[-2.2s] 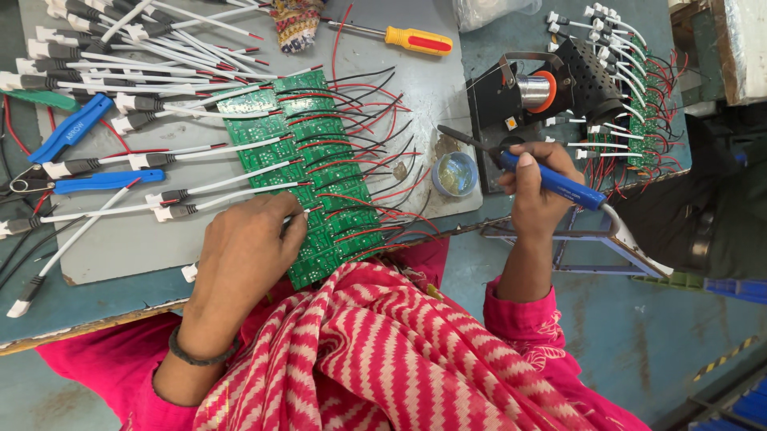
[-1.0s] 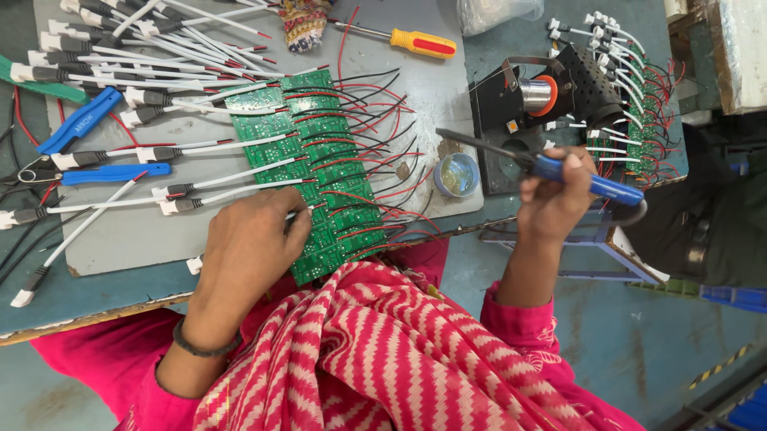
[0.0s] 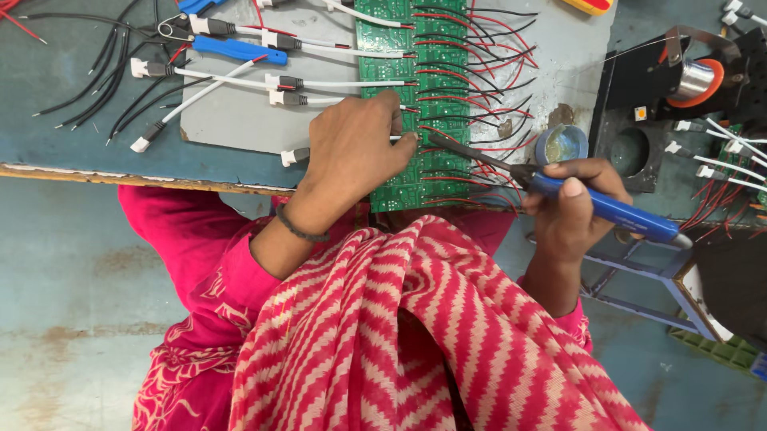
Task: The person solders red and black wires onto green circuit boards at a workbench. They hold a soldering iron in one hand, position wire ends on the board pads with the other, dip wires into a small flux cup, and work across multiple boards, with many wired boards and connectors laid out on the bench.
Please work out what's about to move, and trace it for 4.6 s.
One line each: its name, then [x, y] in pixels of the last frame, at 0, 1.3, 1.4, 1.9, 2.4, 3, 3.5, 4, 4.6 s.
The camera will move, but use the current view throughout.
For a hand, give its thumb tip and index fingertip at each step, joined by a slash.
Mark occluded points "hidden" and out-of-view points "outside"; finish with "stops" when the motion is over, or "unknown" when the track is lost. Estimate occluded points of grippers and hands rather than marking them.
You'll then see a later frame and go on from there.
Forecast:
blue soldering iron: [545, 184] [543, 186] [541, 185] [526, 192] [541, 188] [534, 187] [524, 187] [527, 187] [567, 194]
right hand: [577, 180]/[560, 171] [569, 180]/[554, 172] [565, 181]/[550, 172] [542, 183]/[531, 176] [573, 185]/[555, 177] [557, 180]/[542, 173] [545, 178]/[532, 173] [554, 181]/[537, 174] [601, 199]/[580, 183]

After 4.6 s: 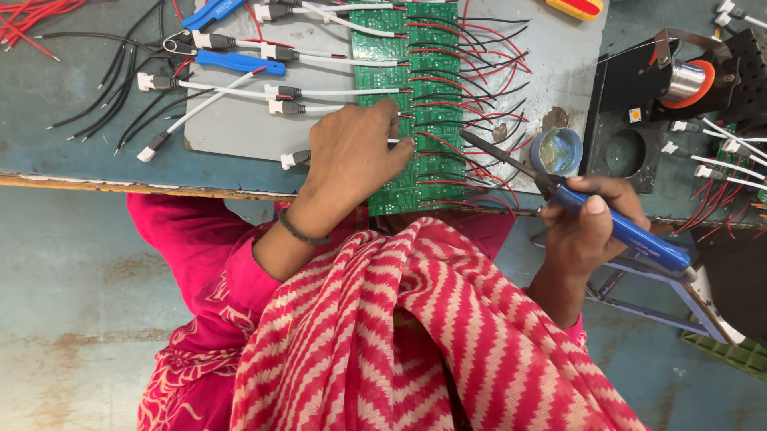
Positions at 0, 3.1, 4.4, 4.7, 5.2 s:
blue soldering iron: [566, 196] [612, 192] [588, 184] [553, 159] [576, 219]
small blue flux cup: [556, 152] [556, 152] [556, 152] [556, 152] [547, 187]
white cable with connector: hidden hidden [427, 168] [435, 168] [377, 165]
right hand: [599, 201]/[579, 185] [583, 214]/[615, 196] [491, 188]/[569, 187] [477, 163]/[544, 155] [484, 202]/[564, 219]

